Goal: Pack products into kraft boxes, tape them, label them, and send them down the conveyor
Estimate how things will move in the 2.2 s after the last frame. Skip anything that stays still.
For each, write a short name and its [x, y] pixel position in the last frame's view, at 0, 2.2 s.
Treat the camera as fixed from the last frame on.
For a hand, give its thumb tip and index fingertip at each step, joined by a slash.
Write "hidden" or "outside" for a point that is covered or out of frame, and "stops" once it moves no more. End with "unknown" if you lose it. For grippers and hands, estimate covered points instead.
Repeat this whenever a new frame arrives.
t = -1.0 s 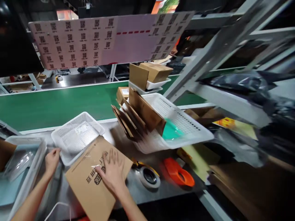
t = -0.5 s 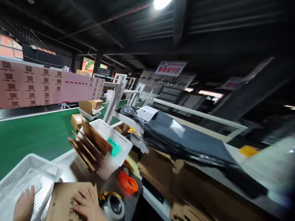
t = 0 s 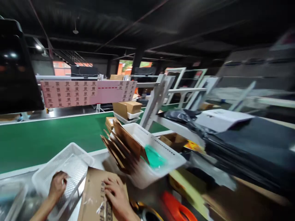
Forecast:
kraft cardboard box: [101, 196] outside
empty white plastic basket: [65, 175] [56, 190]
left hand: [68, 182]/[70, 181] outside

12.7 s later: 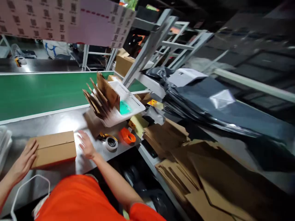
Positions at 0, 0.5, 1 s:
kraft cardboard box: [53, 149] [66, 156] [60, 162]
yellow tape dispenser with tape roll: [109, 142] [103, 147] [60, 156]
left hand: [35, 158]/[39, 145] [47, 160]/[53, 150] [47, 160]/[53, 156]
right hand: [82, 144]/[80, 136] [109, 141]/[107, 137] [77, 150]/[66, 148]

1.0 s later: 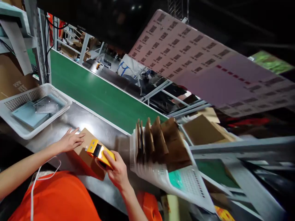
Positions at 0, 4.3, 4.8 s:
kraft cardboard box: [87, 153] [75, 142] [75, 142]
light blue product box: [47, 104] [39, 103] [64, 86]
light blue product box: [29, 115] [39, 121] [21, 104]
left hand: [81, 142]/[84, 143] [36, 113]/[30, 114] [24, 105]/[18, 98]
right hand: [107, 160]/[101, 150] [55, 102]/[56, 102] [72, 99]/[73, 85]

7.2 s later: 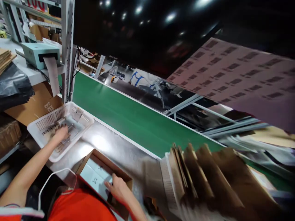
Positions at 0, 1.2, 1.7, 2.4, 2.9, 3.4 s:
kraft cardboard box: [104, 181] [104, 171] [106, 173] [108, 175] [104, 172] [103, 168]
clear plastic product packet: [62, 138] [123, 174] hidden hidden hidden hidden
left hand: [71, 132]/[69, 128] [63, 122]/[62, 117] unknown
right hand: [108, 181]/[111, 179] [118, 176]/[123, 165] unknown

